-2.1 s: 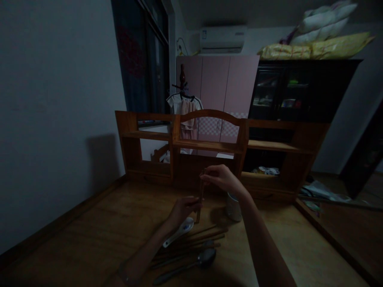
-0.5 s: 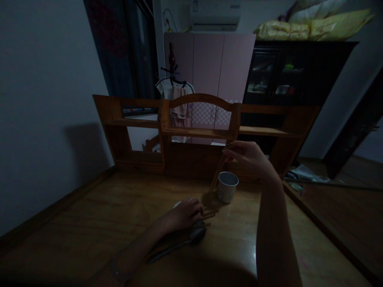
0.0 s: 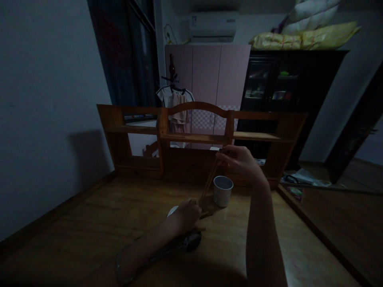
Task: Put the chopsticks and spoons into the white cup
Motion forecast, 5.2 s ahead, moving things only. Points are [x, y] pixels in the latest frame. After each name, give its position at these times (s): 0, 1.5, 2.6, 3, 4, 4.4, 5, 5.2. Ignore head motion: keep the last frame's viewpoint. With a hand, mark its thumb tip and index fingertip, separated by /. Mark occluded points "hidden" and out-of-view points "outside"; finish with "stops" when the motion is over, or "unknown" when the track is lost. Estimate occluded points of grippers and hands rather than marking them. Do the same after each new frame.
pair of wooden chopsticks: [209, 180] [195, 184] [195, 184] [195, 183] [177, 164] [187, 179] [195, 182] [196, 182]
left hand: [198, 219]/[198, 220] [199, 173]/[199, 171] [200, 175]/[201, 173] [199, 174]/[200, 172] [181, 156]/[179, 157] [190, 166]/[191, 165] [200, 173]/[201, 170] [201, 173]/[202, 169]
right hand: [219, 155]/[218, 158] [197, 166]/[200, 169] [198, 167]/[199, 170] [199, 165]/[201, 166] [199, 198]/[196, 190] [192, 165]/[191, 160] [198, 163]/[198, 162] [201, 164]/[198, 161]

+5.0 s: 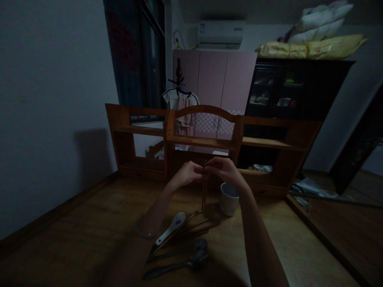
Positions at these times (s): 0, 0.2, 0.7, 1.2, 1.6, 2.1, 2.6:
left hand: [209, 179]/[210, 175] [210, 179]/[211, 175] [211, 178]/[210, 177] [212, 179]/[210, 178] [214, 180]/[208, 180] [212, 181]/[209, 182] [216, 182]/[213, 183]
right hand: [208, 169]/[207, 167] [211, 169]/[208, 167] [212, 168]/[209, 163] [210, 171]/[209, 165] [210, 171]/[212, 171] [210, 172]/[210, 171] [213, 173]/[213, 174]

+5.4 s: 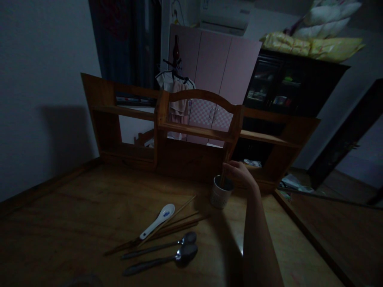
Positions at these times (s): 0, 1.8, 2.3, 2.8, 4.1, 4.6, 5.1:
pair of wooden chopsticks: [223, 177] [226, 171] [230, 167] [238, 169] stops
right hand: [225, 164]/[227, 170] [235, 154]/[231, 159] [237, 153]/[233, 158] [239, 153]/[234, 159] [241, 151]/[239, 152] stops

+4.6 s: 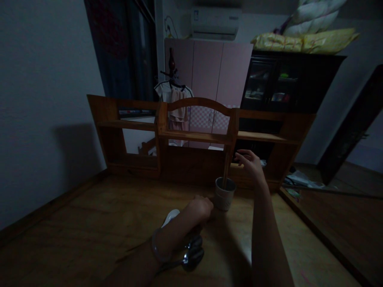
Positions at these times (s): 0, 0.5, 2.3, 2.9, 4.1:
light wooden chopstick: hidden hidden [185, 196] [204, 180] [208, 187]
wooden chopstick: hidden hidden [213, 176] [210, 186] [208, 187]
left hand: [203, 228]/[207, 218] [203, 232]/[203, 222] [191, 194]/[189, 192] [208, 174]/[205, 172] [212, 181]/[209, 180]
right hand: [237, 153]/[238, 152] [238, 152]/[238, 152] [220, 157]/[222, 162] [215, 170]/[213, 167] [214, 175]/[214, 174]

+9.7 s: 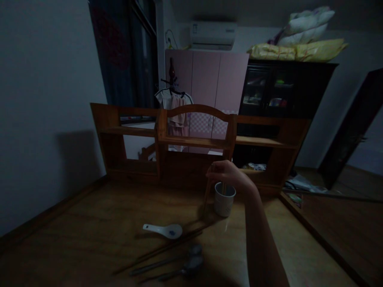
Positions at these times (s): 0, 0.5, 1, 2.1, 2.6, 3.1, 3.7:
light wooden chopstick: [206, 195] [206, 194] [206, 193] [205, 194] [215, 185] [245, 167] [230, 179]
wooden chopstick: [208, 195] [207, 194] [208, 193] [206, 194] [216, 185] [247, 168] [232, 179]
right hand: [208, 175]/[208, 176] [208, 176]/[208, 175] [208, 176]/[208, 176] [206, 178]/[206, 180] [222, 168]/[221, 171] [257, 155]/[254, 158] [235, 165]/[236, 170]

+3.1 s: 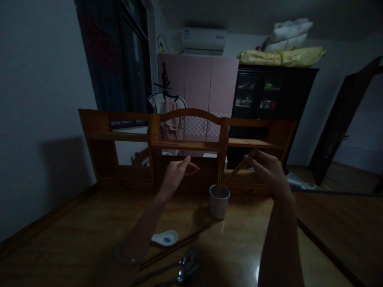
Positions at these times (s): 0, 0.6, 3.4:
light wooden chopstick: [237, 169] [224, 181] [224, 183]
wooden chopstick: [238, 170] [225, 181] [226, 183]
left hand: [191, 156]/[198, 168] [189, 155]/[197, 169] [201, 229]/[200, 225]
right hand: [247, 157]/[245, 160] [228, 167]/[229, 171] [222, 158]/[222, 164]

